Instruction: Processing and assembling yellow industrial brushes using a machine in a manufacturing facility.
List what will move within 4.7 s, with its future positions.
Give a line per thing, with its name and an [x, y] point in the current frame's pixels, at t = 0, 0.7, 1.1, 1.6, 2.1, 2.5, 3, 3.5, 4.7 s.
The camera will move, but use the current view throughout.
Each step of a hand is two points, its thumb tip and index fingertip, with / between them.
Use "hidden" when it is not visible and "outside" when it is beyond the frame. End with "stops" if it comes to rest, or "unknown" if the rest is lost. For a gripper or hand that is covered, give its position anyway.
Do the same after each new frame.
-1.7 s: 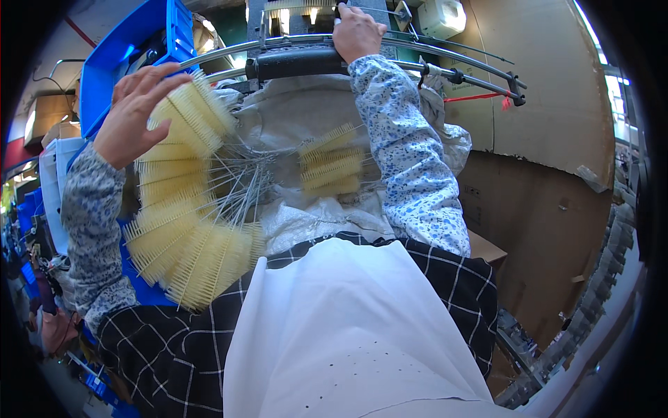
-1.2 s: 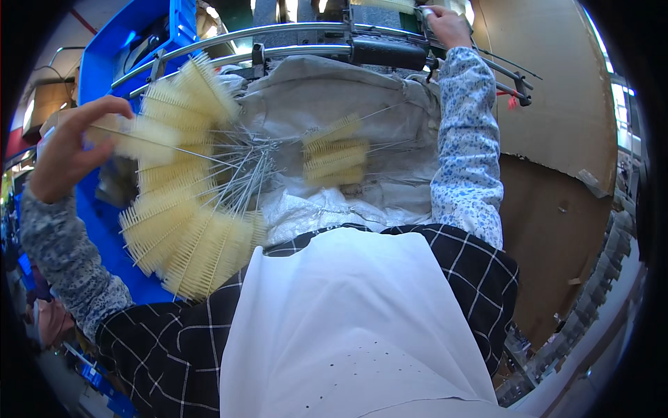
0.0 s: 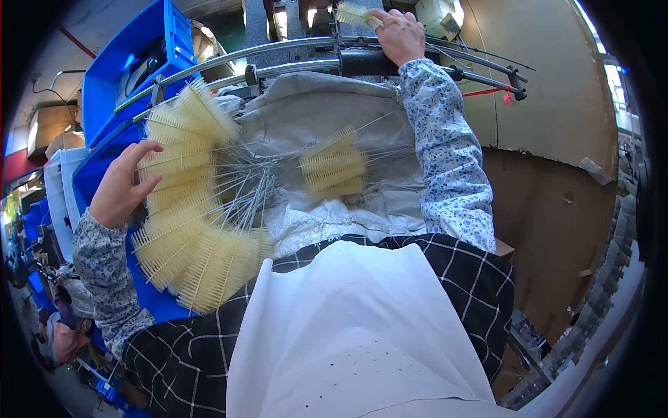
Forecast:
sliding machine carriage with black sleeve: [371, 63] [371, 63] [371, 63] [371, 63] [353, 62] [302, 64] [381, 60] stops
yellow wire-stem brush: [357, 16] [360, 15] [359, 14] [363, 10] [349, 9] [298, 7] [372, 8] [370, 89] [332, 148]
yellow wire-stem brush: [177, 160] [144, 160] [143, 161] [152, 159] [145, 153] [158, 141] [148, 147] [257, 121] [357, 10]
left hand: [154, 177]/[157, 148] [99, 182]/[100, 155] [99, 186]/[100, 156] [105, 184]/[108, 153] [98, 179]/[101, 146] [104, 170]/[107, 133] [94, 169]/[95, 131] [184, 133]/[199, 92] [151, 174]/[153, 157]
right hand: [384, 25]/[374, 11] [381, 25]/[373, 12] [379, 24]/[374, 12] [391, 17]/[391, 2] [386, 23]/[389, 10] [339, 19]/[341, 6] [414, 20]/[413, 12] [445, 77]/[429, 51] [370, 16]/[363, 9]

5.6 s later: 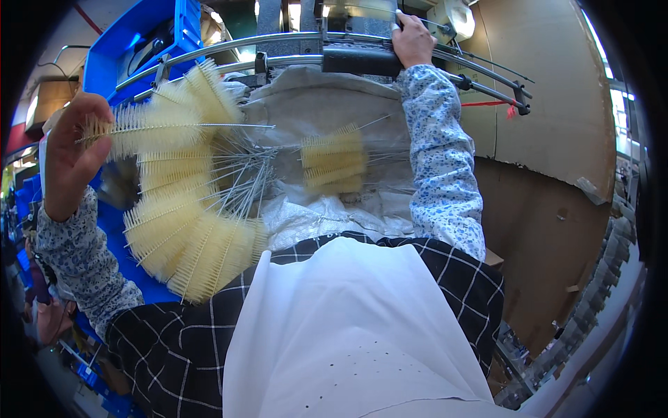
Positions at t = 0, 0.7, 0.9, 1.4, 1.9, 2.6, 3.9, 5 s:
sliding machine carriage with black sleeve: [361, 61] [363, 60] [389, 61] [391, 64] [391, 64] [391, 64] [323, 56] [386, 62]
yellow wire-stem brush: [360, 7] [362, 7] [384, 11] [381, 71] [343, 118] stops
yellow wire-stem brush: [144, 129] [145, 119] [162, 113] [256, 101] [379, 18] [366, 7] outside hidden
yellow wire-stem brush: hidden hidden hidden hidden [180, 156] [136, 136] [141, 116] [263, 106]
left hand: [100, 144]/[103, 110] [97, 133]/[103, 95] [98, 123]/[98, 72] [180, 101]/[196, 51] [161, 165]/[162, 132] [101, 145]/[106, 111] [97, 137]/[102, 93] [240, 119]/[257, 80]
right hand: [395, 25]/[398, 12] [400, 25]/[401, 13] [424, 24]/[425, 17] [455, 70]/[447, 45] [392, 30]/[385, 15] [385, 13]/[377, 5] [368, 16]/[367, 9] [303, 119]/[284, 101]

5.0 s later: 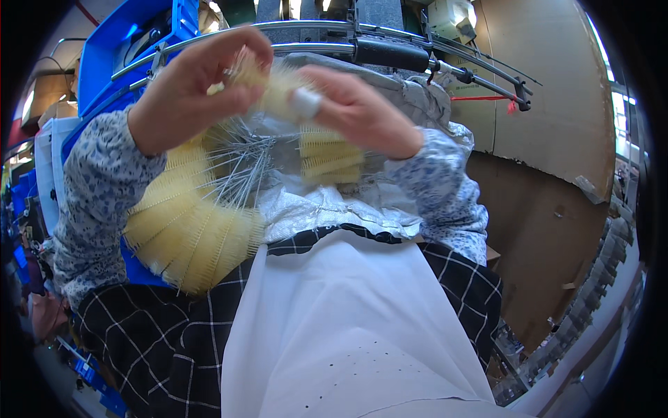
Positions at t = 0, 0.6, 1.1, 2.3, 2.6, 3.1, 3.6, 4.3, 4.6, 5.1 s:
sliding machine carriage with black sleeve: [391, 53] [391, 53] [391, 53] [324, 50] [335, 50] [403, 57] [390, 56] stops
yellow wire-stem brush: [269, 88] [378, 9] [378, 7] outside outside [400, 6] [380, 42] [340, 119] stops
yellow wire-stem brush: hidden [166, 197] [136, 179] [98, 160] [119, 136] [178, 113] [261, 99] [379, 8] stops
yellow wire-stem brush: hidden hidden hidden hidden hidden hidden hidden [181, 162] [137, 149] [139, 134]
left hand: [247, 97]/[266, 60] [142, 231]/[142, 189] [99, 200]/[96, 171] [43, 184]/[43, 139] [54, 159]/[57, 114] [108, 128]/[113, 84] [238, 102]/[241, 70] [155, 177]/[162, 152] [111, 162]/[114, 131] [103, 158]/[106, 119]
right hand: [308, 102]/[290, 85] [398, 18]/[394, 9] [395, 18]/[392, 8] [368, 13]/[369, 2] [376, 13]/[378, 3] [448, 21]/[447, 16] [312, 107]/[291, 89] [403, 22]/[397, 8] [400, 20]/[396, 8] [396, 10]/[390, 2]

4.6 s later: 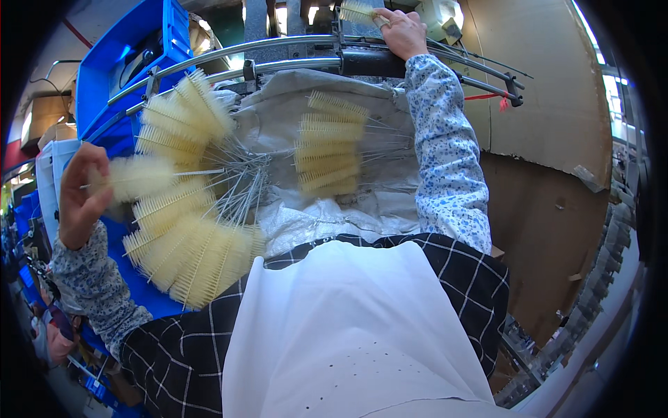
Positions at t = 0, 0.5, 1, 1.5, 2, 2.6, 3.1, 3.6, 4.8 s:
sliding machine carriage with black sleeve: [374, 63] [374, 63] [378, 63] [312, 62] [368, 61] [377, 64] [377, 64] [377, 64] [328, 61]
yellow wire-stem brush: [358, 13] [359, 9] [372, 11] [309, 6] [364, 10] [388, 79] [329, 186] stops
yellow wire-stem brush: [134, 179] [133, 165] [126, 160] [114, 159] [117, 157] [199, 150] [358, 27] [363, 16] [326, 5]
yellow wire-stem brush: hidden hidden hidden hidden hidden hidden hidden [177, 212] [107, 184]
left hand: [110, 193]/[109, 162] [102, 190]/[100, 153] [96, 189]/[88, 165] [80, 191]/[73, 170] [75, 188]/[71, 161] [138, 170]/[150, 119] [164, 215]/[164, 166] [157, 237]/[165, 206] [70, 202]/[67, 172]
right hand: [384, 24]/[378, 12] [379, 14]/[372, 7] [406, 27]/[413, 15] [350, 19]/[351, 9] [397, 27]/[398, 16] [450, 82]/[437, 66] [375, 50]/[369, 36] [381, 23]/[379, 19] [364, 21]/[367, 9]

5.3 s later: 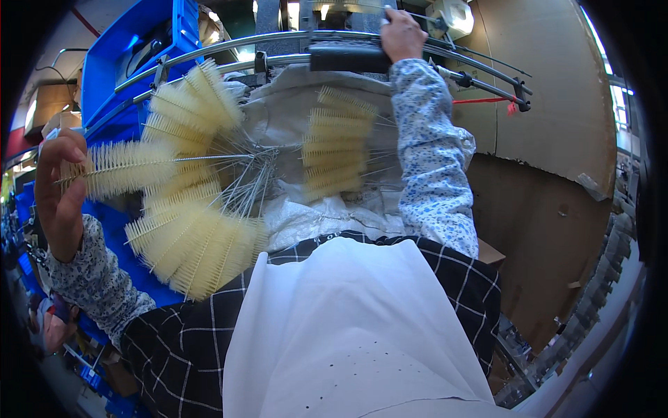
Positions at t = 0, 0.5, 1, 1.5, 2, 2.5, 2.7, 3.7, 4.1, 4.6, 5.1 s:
sliding machine carriage with black sleeve: [350, 56] [404, 60] [387, 61] [387, 61] [387, 61] [387, 61] [387, 61] [342, 57] [325, 57] [399, 60] [384, 61]
yellow wire-stem brush: [350, 3] [398, 10] [377, 73] [343, 174] [343, 174] [343, 174] [343, 174] [343, 174] [343, 174] [343, 174] hidden
yellow wire-stem brush: [120, 169] [171, 155] [242, 170] [374, 10] [369, 10] [370, 11] [366, 8] [338, 4] [321, 4] [396, 12] [343, 175]
yellow wire-stem brush: hidden hidden hidden [169, 226] [128, 223] [71, 240] [78, 230] [79, 221] [89, 205] [157, 158] [258, 154]
left hand: [79, 187]/[75, 156] [111, 176]/[113, 139] [224, 187]/[241, 151] [149, 254]/[147, 222] [91, 242]/[82, 215] [38, 277]/[26, 251] [38, 266]/[28, 241] [38, 263]/[31, 232] [42, 242]/[35, 208] [87, 195]/[83, 149] [225, 171]/[223, 145]
right hand: [388, 20]/[389, 9] [447, 28]/[444, 21] [284, 171]/[266, 159] [391, 22]/[384, 10] [389, 22]/[382, 11] [385, 21]/[381, 12] [386, 18]/[378, 10] [375, 20]/[380, 6] [367, 17]/[369, 6] [438, 21]/[434, 15] [309, 160]/[289, 150]

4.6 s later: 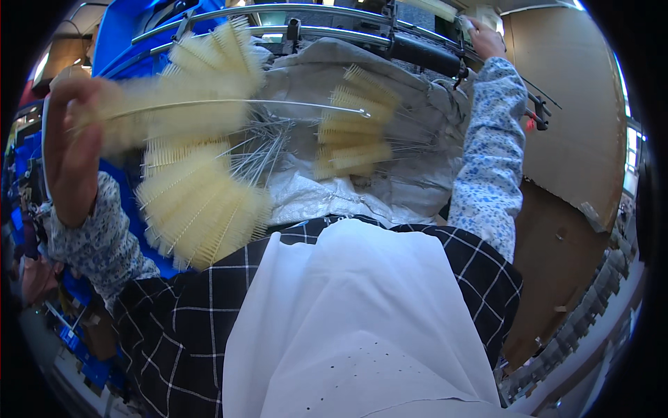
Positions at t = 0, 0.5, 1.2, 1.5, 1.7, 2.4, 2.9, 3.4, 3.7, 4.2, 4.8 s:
sliding machine carriage with black sleeve: [426, 54] [415, 51] [415, 51] [415, 51] [415, 51] [384, 41] [368, 38] [429, 55] [427, 48] stops
yellow wire-stem brush: [430, 7] [358, 157] stops
yellow wire-stem brush: [167, 108] [281, 118] [408, 3] outside outside outside outside [430, 5] [428, 51] [358, 128] [358, 128]
yellow wire-stem brush: hidden hidden [161, 161] [129, 168] [138, 161] [104, 162] [128, 139] [195, 110] [237, 107] [403, 5] [407, 2]
left hand: [82, 142]/[85, 90] [245, 129]/[249, 99] [124, 192]/[126, 154] [77, 203]/[73, 159] [89, 192]/[82, 144] [55, 196]/[55, 146] [70, 175]/[71, 119] [137, 140]/[129, 100] [180, 128]/[188, 85] [173, 163]/[180, 106] [165, 183]/[170, 157]
right hand: [472, 24]/[468, 18] [335, 133]/[312, 120] [426, 17]/[425, 7] [425, 8]/[420, 1] [421, 9]/outside [422, 11]/[427, 1] [411, 7]/outside [472, 24]/[466, 17] [481, 76]/[475, 59] [416, 30]/[407, 13] [425, 16]/[420, 1]

